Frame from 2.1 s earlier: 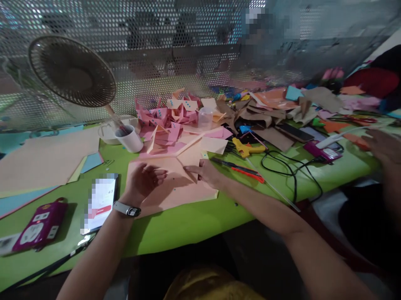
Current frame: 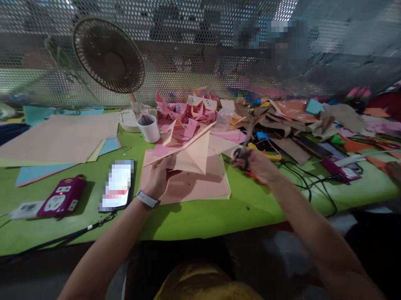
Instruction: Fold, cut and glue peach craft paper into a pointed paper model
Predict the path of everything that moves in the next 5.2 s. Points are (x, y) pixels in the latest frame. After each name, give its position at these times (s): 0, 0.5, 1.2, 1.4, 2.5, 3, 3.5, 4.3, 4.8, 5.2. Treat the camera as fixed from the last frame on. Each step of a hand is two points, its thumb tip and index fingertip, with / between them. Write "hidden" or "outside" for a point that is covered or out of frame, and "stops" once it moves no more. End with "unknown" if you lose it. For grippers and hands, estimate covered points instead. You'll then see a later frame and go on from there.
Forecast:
folded peach paper model: (193, 154) (192, 150) (170, 143) (168, 144) (176, 148) (176, 148) stops
black-handled scissors: (243, 152) (209, 153) (202, 168) (199, 173) (201, 175) stops
left hand: (175, 155)/(175, 156) (187, 161)/(187, 163) (171, 156)/(173, 160) (171, 154)/(169, 161) (180, 158)/(177, 165) unknown
right hand: (236, 162)/(239, 155) (201, 162)/(210, 155) (199, 180)/(206, 178) (197, 181)/(205, 182) (199, 182)/(207, 185) (198, 183)/(207, 185) (199, 185)/(208, 186) (199, 184)/(208, 185) stops

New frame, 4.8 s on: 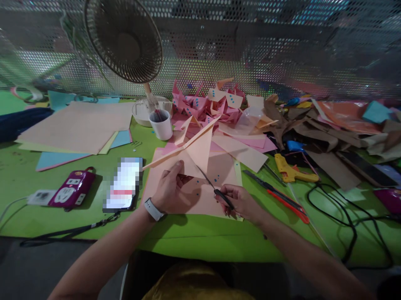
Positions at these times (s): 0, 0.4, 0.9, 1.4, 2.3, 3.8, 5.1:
folded peach paper model: (192, 153) (192, 155) (195, 157) (198, 159) (199, 162) (203, 165) (204, 165)
left hand: (185, 161)/(181, 173) (186, 161)/(181, 174) (189, 163)/(184, 172) (190, 165)/(184, 177) (193, 166)/(186, 181) (199, 171)/(191, 186) (200, 171)/(191, 186)

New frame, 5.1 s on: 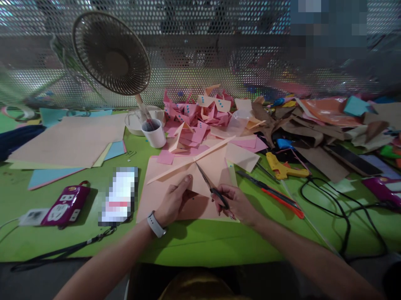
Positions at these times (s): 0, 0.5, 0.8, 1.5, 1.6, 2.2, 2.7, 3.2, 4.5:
folded peach paper model: (197, 170) (197, 171) (197, 172) (193, 180) (191, 183) (192, 202) (195, 200) (197, 197) (193, 199)
black-handled scissors: (212, 188) (212, 189) (213, 189) (245, 187) (242, 190) (246, 191) stops
left hand: (193, 176)/(186, 192) (192, 176)/(185, 192) (193, 177)/(188, 190) (182, 175)/(183, 175) (179, 177)/(182, 177) (184, 193)/(186, 195) (185, 197)/(189, 188) (187, 188)/(189, 185) (184, 198)/(190, 190)
right hand: (209, 198)/(215, 201) (209, 198)/(215, 200) (209, 197)/(215, 199) (251, 196)/(254, 194) (248, 198)/(253, 196) (209, 209)/(198, 202) (208, 200)/(203, 198) (200, 189)/(203, 192) (200, 186)/(199, 180)

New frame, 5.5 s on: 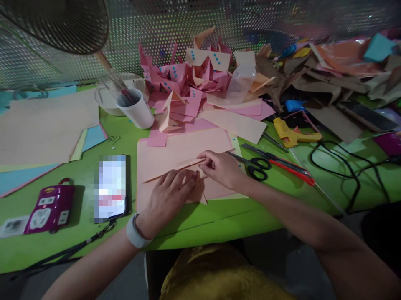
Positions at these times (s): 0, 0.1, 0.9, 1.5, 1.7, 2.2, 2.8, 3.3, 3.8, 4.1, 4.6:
left hand: (187, 187)/(197, 175) (187, 187)/(197, 175) (198, 191)/(199, 177) (200, 192)/(202, 179) (198, 192)/(202, 177) (202, 192)/(198, 176) (197, 190)/(197, 177) (200, 203)/(201, 181) (199, 203)/(201, 180) stops
right hand: (201, 165)/(197, 159) (201, 165)/(197, 159) (201, 165)/(196, 160) (201, 164)/(196, 160) (201, 165)/(197, 160) (207, 164)/(199, 162) (205, 193)/(197, 171) (206, 195)/(195, 172) unknown

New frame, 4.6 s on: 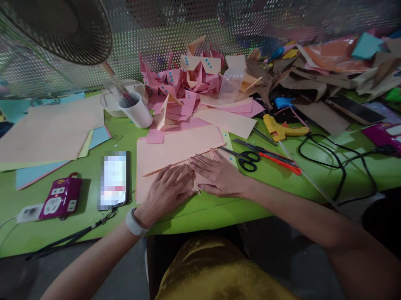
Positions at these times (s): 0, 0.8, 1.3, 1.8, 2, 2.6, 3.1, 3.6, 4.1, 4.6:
folded peach paper model: (193, 170) (196, 171) (196, 172) (198, 169) (200, 169) (197, 172) (196, 172) (191, 171) (188, 170) (182, 172)
left hand: (191, 191)/(195, 173) (192, 192)/(198, 178) (192, 191)/(199, 177) (192, 191)/(198, 181) (192, 190)/(199, 181) (203, 172)/(187, 185) (196, 175)/(181, 191) (180, 184)/(179, 162) (181, 184)/(180, 163) (174, 183)/(180, 162)
right hand: (199, 187)/(188, 166) (202, 187)/(193, 165) (197, 172)/(208, 177) (207, 170)/(217, 172) (214, 167)/(223, 169) (201, 171)/(215, 170) (202, 171)/(216, 171) (199, 185)/(216, 182) (196, 178)/(198, 175) (186, 172)/(193, 175)

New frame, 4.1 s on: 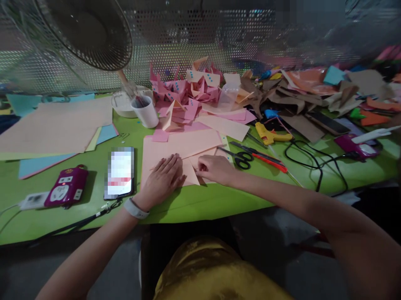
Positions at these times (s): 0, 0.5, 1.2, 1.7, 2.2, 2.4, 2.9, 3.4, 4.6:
left hand: (184, 177)/(183, 159) (178, 176)/(184, 157) (184, 180)/(193, 166) (187, 183)/(193, 170) (187, 182)/(193, 168) (187, 182)/(193, 168) (187, 182)/(192, 169) (189, 185)/(193, 165) (190, 187)/(195, 165)
right hand: (197, 173)/(199, 171) (189, 167)/(195, 170) (194, 161)/(194, 161) stops

